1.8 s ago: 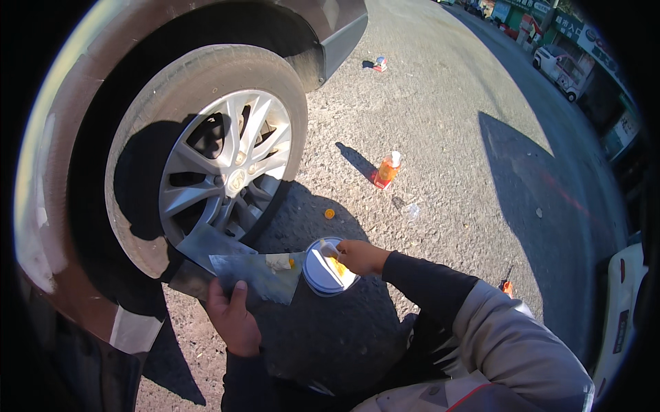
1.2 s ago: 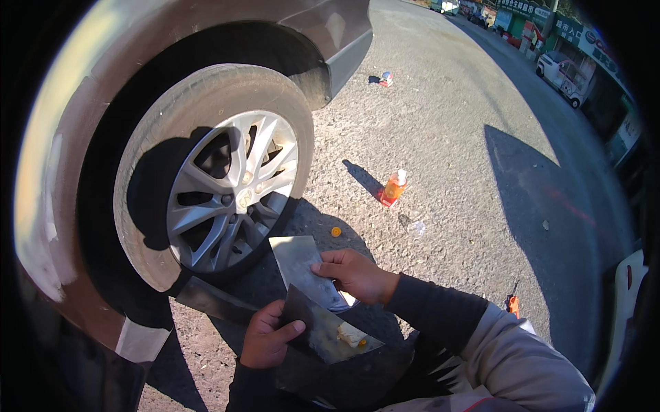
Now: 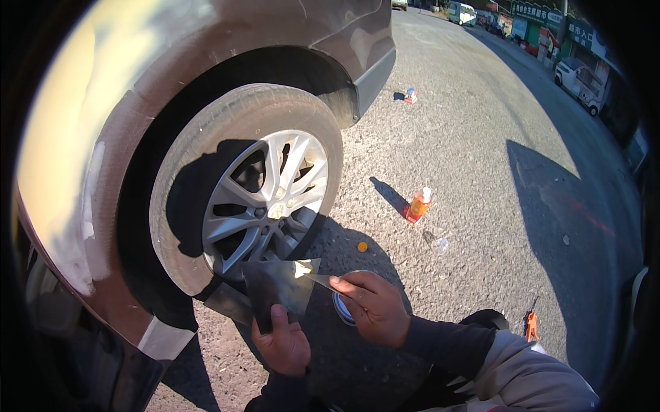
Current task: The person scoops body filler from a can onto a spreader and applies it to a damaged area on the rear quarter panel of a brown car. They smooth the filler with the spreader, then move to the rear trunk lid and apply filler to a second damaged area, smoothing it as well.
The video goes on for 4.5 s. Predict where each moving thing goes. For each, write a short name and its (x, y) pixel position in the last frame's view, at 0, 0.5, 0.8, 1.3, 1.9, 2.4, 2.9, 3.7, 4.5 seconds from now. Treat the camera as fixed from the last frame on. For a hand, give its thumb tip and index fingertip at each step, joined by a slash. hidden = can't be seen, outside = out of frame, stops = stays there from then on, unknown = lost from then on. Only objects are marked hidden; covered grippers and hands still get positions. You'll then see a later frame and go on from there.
large metal mixing spreader: (278, 291) (270, 291) (260, 291) (275, 295) (251, 294) (268, 294) (261, 297) (250, 292) (269, 301)
small metal filler spreader: (322, 280) (358, 234) (331, 275) (317, 280) (326, 273) (310, 275) (306, 306) (327, 278) (308, 284)
left hand: (276, 307)/(276, 292) (250, 306)/(241, 284) (247, 303)/(239, 279) (268, 319)/(250, 291) (245, 312)/(235, 288) (255, 310)/(242, 285) (258, 322)/(242, 296) (232, 304)/(231, 281) (262, 325)/(246, 294)
right hand: (343, 304)/(328, 282) (372, 254)/(360, 237) (350, 288)/(337, 274) (341, 309)/(321, 286) (343, 292)/(330, 269) (337, 301)/(321, 279) (331, 319)/(307, 300) (342, 292)/(327, 273) (332, 316)/(313, 295)

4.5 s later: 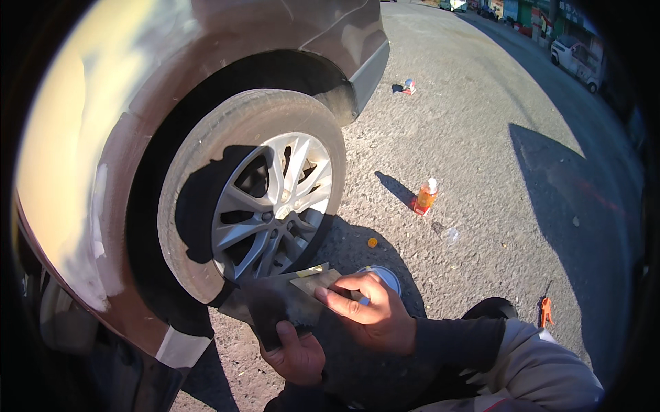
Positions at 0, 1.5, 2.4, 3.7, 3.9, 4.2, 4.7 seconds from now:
large metal mixing spreader: (280, 304) (314, 300) (325, 302) hidden hidden hidden hidden
small metal filler spreader: (318, 284) (361, 266) (399, 277) hidden hidden hidden hidden
left hand: (275, 327)/(257, 298) (309, 321)/(305, 299) (307, 318)/(302, 292) unknown
right hand: (344, 315)/(323, 295) (370, 253)/(357, 250) (410, 269)/(401, 271) unknown

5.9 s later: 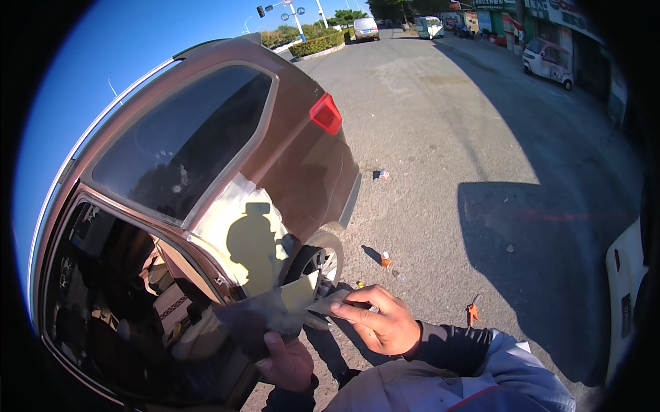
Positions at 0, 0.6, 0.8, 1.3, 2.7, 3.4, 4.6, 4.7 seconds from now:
large metal mixing spreader: (266, 317) (270, 308) (273, 313) (286, 320) (275, 306) (299, 310) (295, 309) (306, 311)
small metal filler spreader: (328, 304) (341, 281) (330, 311) (335, 289) (358, 292) (381, 260) (376, 256) (368, 263)
left hand: (269, 339)/(251, 312) (264, 329)/(254, 304) (283, 337)/(266, 308) (293, 343)/(269, 314) (260, 324)/(258, 298) (287, 323)/(276, 295) (280, 322)/(269, 297) (285, 318)/(277, 294)
right hand: (354, 319)/(336, 301) (362, 308)/(346, 288) (348, 333)/(325, 321) (354, 318)/(340, 302) (370, 276)/(359, 278) (412, 263)/(394, 248) (390, 277)/(377, 256) (396, 268)/(381, 249)

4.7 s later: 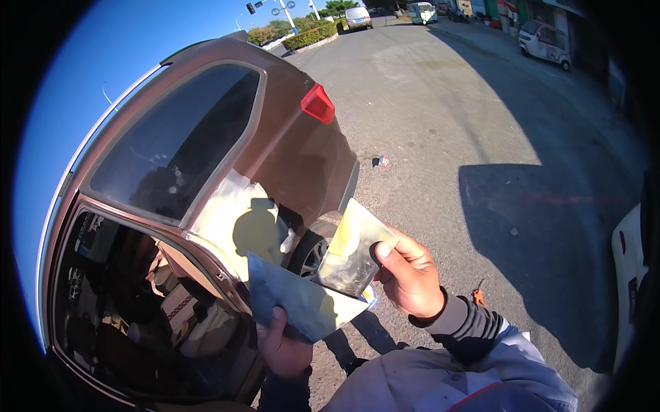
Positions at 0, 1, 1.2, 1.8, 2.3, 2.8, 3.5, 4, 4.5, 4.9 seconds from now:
large metal mixing spreader: (296, 302) (267, 306) (277, 309) (268, 296) (270, 296) (281, 301) (251, 293) (308, 298) (277, 290) (266, 291)
small metal filler spreader: (353, 250) (322, 295) (319, 290) (344, 287) (326, 276) (319, 288) (355, 280) (355, 269) (346, 282) (319, 301)
left hand: (275, 310)/(267, 286) (275, 329)/(252, 303) (287, 333)/(263, 306) (253, 309)/(245, 286) (280, 321)/(263, 294) (290, 326)/(263, 293) (231, 313)/(233, 286) (314, 319)/(304, 295) (257, 305)/(251, 278) (271, 318)/(253, 292)
right hand: (381, 255)/(365, 236) (348, 313)/(328, 297) (344, 320)/(321, 302) (368, 294)/(349, 282) (353, 304)/(333, 284) (344, 320)/(320, 302) (369, 272)/(355, 269) (369, 255)/(359, 251) (361, 296)/(344, 279) (347, 327)/(320, 310)

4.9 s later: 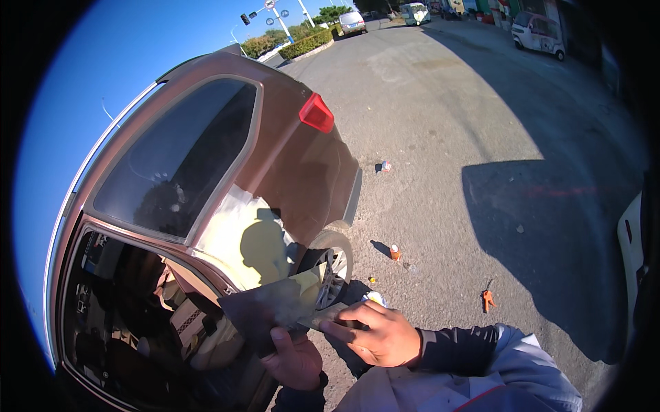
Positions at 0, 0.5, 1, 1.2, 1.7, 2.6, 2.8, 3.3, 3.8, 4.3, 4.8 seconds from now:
large metal mixing spreader: (270, 309) (266, 310) (271, 304) (279, 310) (276, 316) (282, 309) (274, 311) (285, 319) (299, 311) (287, 312) (303, 315)
small metal filler spreader: (324, 316) (343, 281) (356, 280) (328, 304) (326, 291) (329, 284) (327, 312) (323, 296) (346, 292) (356, 288) (371, 256)
left hand: (276, 335)/(257, 310) (265, 337)/(249, 310) (262, 325)/(252, 299) (284, 335)/(269, 307) (282, 339)/(260, 310) (279, 331)/(263, 306) (276, 336)/(257, 311) (292, 341)/(267, 314) (277, 324)/(271, 300) (278, 336)/(267, 307) (290, 329)/(284, 302)
right hand: (353, 340)/(324, 326) (367, 302)/(355, 282) (373, 295)/(356, 275) (348, 336)/(321, 320) (352, 323)/(328, 299) (360, 314)/(340, 291) (356, 330)/(330, 310) (353, 329)/(325, 308) (362, 301)/(344, 286) (366, 271)/(356, 271) (402, 255)/(383, 232)

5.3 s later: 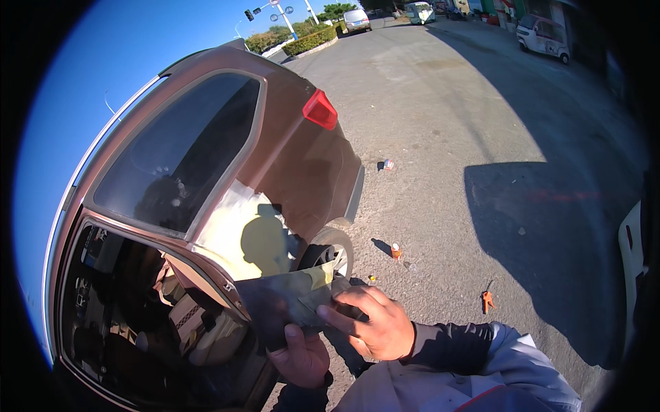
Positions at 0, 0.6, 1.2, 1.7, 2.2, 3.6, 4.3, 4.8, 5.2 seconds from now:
large metal mixing spreader: (280, 304) (268, 306) (279, 309) (265, 319) (288, 313) (266, 314) (279, 309) (307, 320) (271, 306)
small metal filler spreader: (325, 301) (342, 281) (326, 300) (332, 302) (359, 264) (326, 313) (357, 293) (383, 249) (336, 278)
left hand: (282, 328)/(265, 300) (266, 330)/(250, 302) (283, 337)/(264, 307) (272, 345)/(250, 317) (270, 330)/(261, 303) (270, 344)/(249, 313) (264, 334)/(258, 306) (291, 334)/(287, 306) (272, 332)/(256, 303)
right hand: (353, 332)/(326, 312) (367, 302)/(355, 280) (354, 331)/(327, 312) (359, 323)/(339, 305) (383, 276)/(373, 251) (357, 331)/(331, 315) (367, 275)/(357, 275) (420, 250)/(400, 232) (361, 298)/(344, 277)

